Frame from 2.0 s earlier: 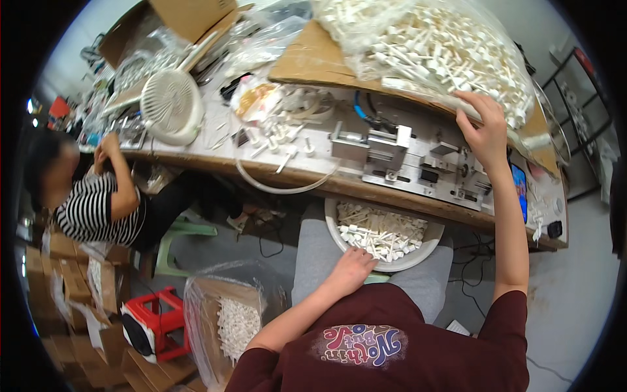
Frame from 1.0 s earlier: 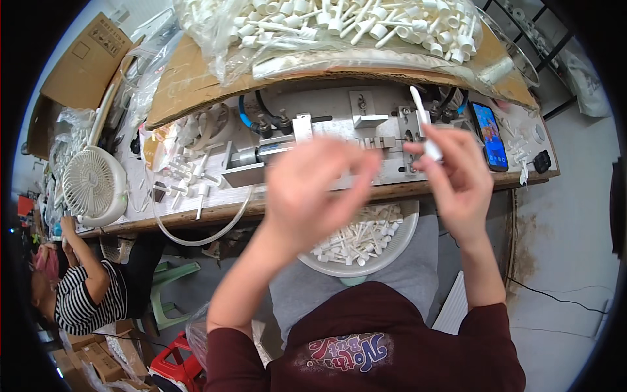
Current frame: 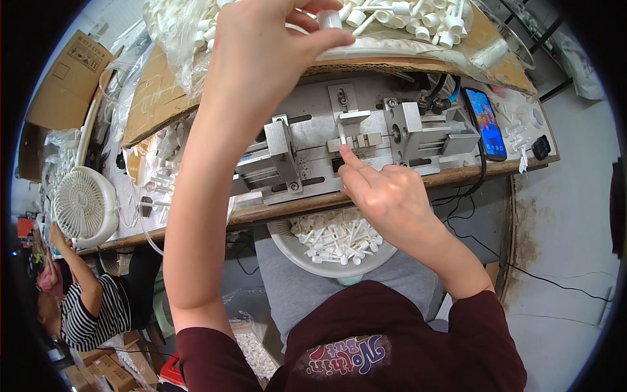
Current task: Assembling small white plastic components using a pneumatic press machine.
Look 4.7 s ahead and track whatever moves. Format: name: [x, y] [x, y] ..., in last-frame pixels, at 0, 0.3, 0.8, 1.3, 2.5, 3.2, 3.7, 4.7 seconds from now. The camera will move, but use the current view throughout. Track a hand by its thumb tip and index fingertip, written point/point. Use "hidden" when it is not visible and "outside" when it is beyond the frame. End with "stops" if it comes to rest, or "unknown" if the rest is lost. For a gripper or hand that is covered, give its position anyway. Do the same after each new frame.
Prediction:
white plastic cap with stem: [330, 20] [332, 73] [344, 156] [346, 139] hidden hidden hidden hidden
white plastic cap with stem: hidden hidden [399, 6] [374, 53] [343, 135] hidden hidden hidden
white plastic cap with stem: hidden hidden hidden hidden [326, 14] [344, 145] [344, 137] hidden
white plastic cap with stem: hidden hidden hidden hidden hidden [366, 18] [382, 63] [343, 134]
left hand: [350, 30]/[336, 11] [332, 117]/[339, 73] [348, 206]/[348, 182] [352, 191]/[354, 170] [341, 12]/[331, 1] [350, 199]/[352, 176] [354, 192]/[353, 169] [321, 17]/[312, 11]
right hand: [353, 187]/[353, 174] [354, 187]/[354, 173] [401, 16]/[405, 2] [378, 82]/[374, 56] [351, 199]/[362, 185] [382, 19]/[367, 1] [378, 97]/[380, 74] [364, 192]/[363, 180]

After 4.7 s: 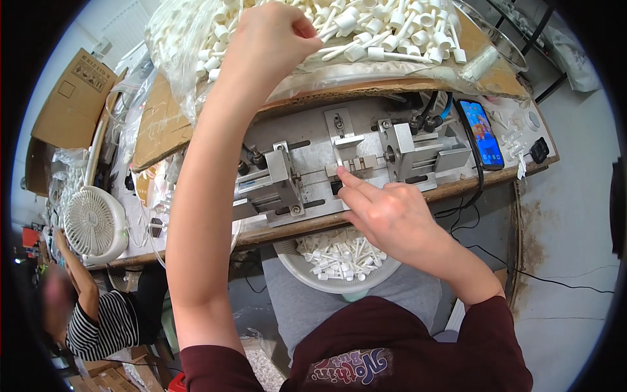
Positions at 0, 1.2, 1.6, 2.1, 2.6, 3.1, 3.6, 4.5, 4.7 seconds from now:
white plastic cap with stem: [325, 33] [338, 163] [343, 229] hidden hidden hidden hidden hidden hidden
white plastic cap with stem: hidden [354, 106] [344, 164] [333, 161] hidden hidden hidden hidden hidden
white plastic cap with stem: hidden hidden hidden [281, 60] [341, 156] [338, 160] [342, 181] hidden hidden
white plastic cap with stem: [392, 56] [392, 56] [392, 56] [392, 56] [387, 56] [388, 70] [373, 170] [342, 179] hidden
white plastic cap with stem: hidden hidden hidden hidden hidden hidden hidden [310, 114] [343, 161]
left hand: [309, 45]/[301, 40] [345, 214]/[347, 194] [303, 54]/[294, 37] [309, 64]/[297, 56] [349, 218]/[351, 197] [349, 211]/[348, 193] [344, 201]/[342, 171] [323, 144]/[314, 116] [344, 215]/[348, 189]
right hand: [360, 213]/[358, 202] [359, 134]/[358, 112] [372, 218]/[365, 204] [345, 217]/[344, 195] [360, 58]/[397, 62] [377, 79]/[388, 66] [381, 198]/[379, 179] [357, 195]/[358, 178] [361, 49]/[358, 38]

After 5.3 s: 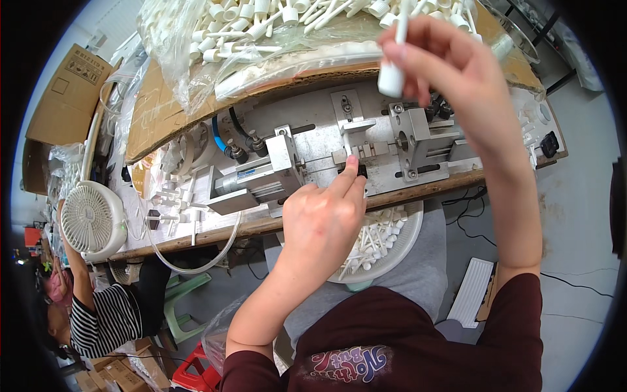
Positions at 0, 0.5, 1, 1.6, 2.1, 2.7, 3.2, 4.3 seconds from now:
white plastic cap with stem: [396, 59] [351, 171] [349, 153] [348, 158] hidden hidden hidden hidden
white plastic cap with stem: hidden hidden hidden [377, 107] [368, 171] [347, 147] [358, 205] hidden
left hand: [358, 204]/[359, 179] [364, 214]/[357, 184] [365, 203]/[357, 186] [362, 203]/[355, 181] [310, 25]/[300, 7] outside [340, 181]/[354, 145] [355, 200]/[354, 183]
right hand: [390, 48]/[384, 51] [369, 58]/[369, 70] [332, 12]/[336, 10] [383, 99]/[376, 82] [381, 203]/[375, 182] [371, 206]/[361, 188] [487, 35]/[480, 13] [411, 27]/outside

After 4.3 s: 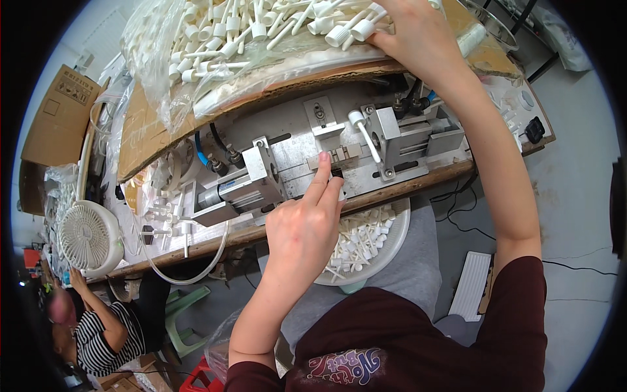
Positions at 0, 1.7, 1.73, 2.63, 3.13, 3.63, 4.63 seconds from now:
white plastic cap with stem: hidden [373, 191] [373, 193] [324, 202] [325, 193] [323, 155] hidden
white plastic cap with stem: hidden [358, 169] [358, 172] [512, 140] [520, 143] [450, 183] [324, 161]
white plastic cap with stem: hidden [417, 205] [417, 207] [511, 168] [531, 170] [483, 219] [404, 233]
left hand: [335, 203]/[332, 186] [357, 237]/[361, 206] [360, 241]/[362, 207] [331, 233]/[329, 203] [330, 221]/[331, 197] [335, 204]/[334, 183] [334, 204]/[332, 185]
right hand: [376, 28]/outside [357, 194]/[349, 212] [358, 197]/[352, 215] [507, 133]/[499, 135] [521, 128]/[507, 125] [459, 166]/[434, 178] [391, 180]/[389, 147]

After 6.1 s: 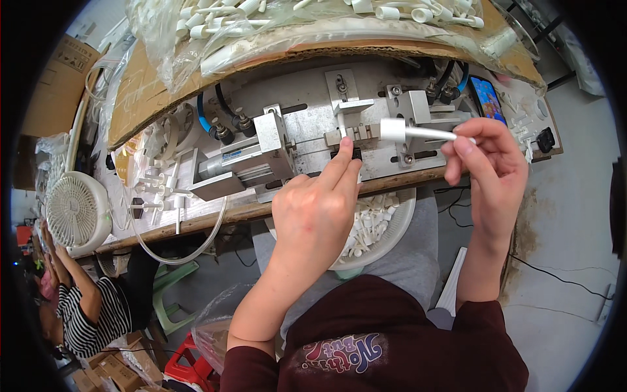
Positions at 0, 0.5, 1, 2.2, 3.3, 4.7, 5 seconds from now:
white plastic cap with stem: [416, 132] [357, 172] [341, 125] hidden hidden hidden hidden
white plastic cap with stem: hidden hidden hidden [443, 143] [344, 139] hidden hidden
white plastic cap with stem: hidden hidden hidden [438, 153] [418, 198] [340, 130] [342, 129]
left hand: [351, 188]/[352, 164] [358, 218]/[365, 186] [349, 187]/[351, 166] [348, 194]/[352, 171] [355, 194]/[357, 172] [351, 186]/[353, 164] [351, 186]/[354, 164]
right hand: [458, 143]/[456, 127] [445, 59]/[443, 36] outside [422, 158]/[423, 139] [424, 179]/[410, 178] [428, 18]/outside [426, 23]/[395, 6]

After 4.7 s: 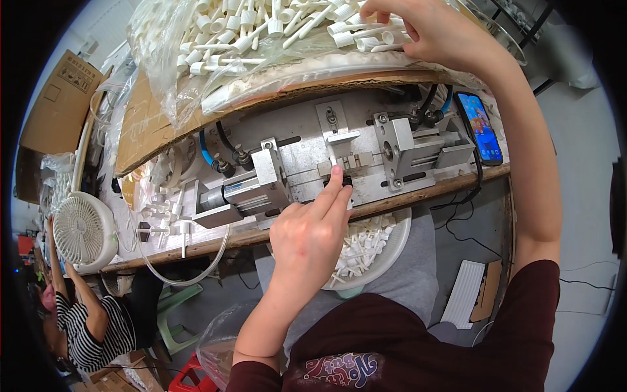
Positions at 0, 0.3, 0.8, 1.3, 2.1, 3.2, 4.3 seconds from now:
white plastic cap with stem: [333, 159] [335, 158] [340, 171] [365, 219] hidden hidden hidden
white plastic cap with stem: hidden hidden [381, 41] [394, 61] [414, 162] [442, 189] [437, 191]
white plastic cap with stem: hidden hidden hidden hidden [355, 198] [386, 171] [336, 157]
left hand: [345, 211]/[346, 191] [345, 211]/[346, 191] [350, 224]/[350, 203] [366, 269]/[369, 248] [361, 244]/[365, 223] [329, 225]/[312, 190] [338, 207]/[340, 196]
right hand: [411, 44]/[376, 19] [410, 48]/[380, 33] [402, 47]/[379, 30] [403, 56]/[385, 43] [385, 167]/[371, 167] [421, 164]/[381, 154] [421, 224]/[435, 175]

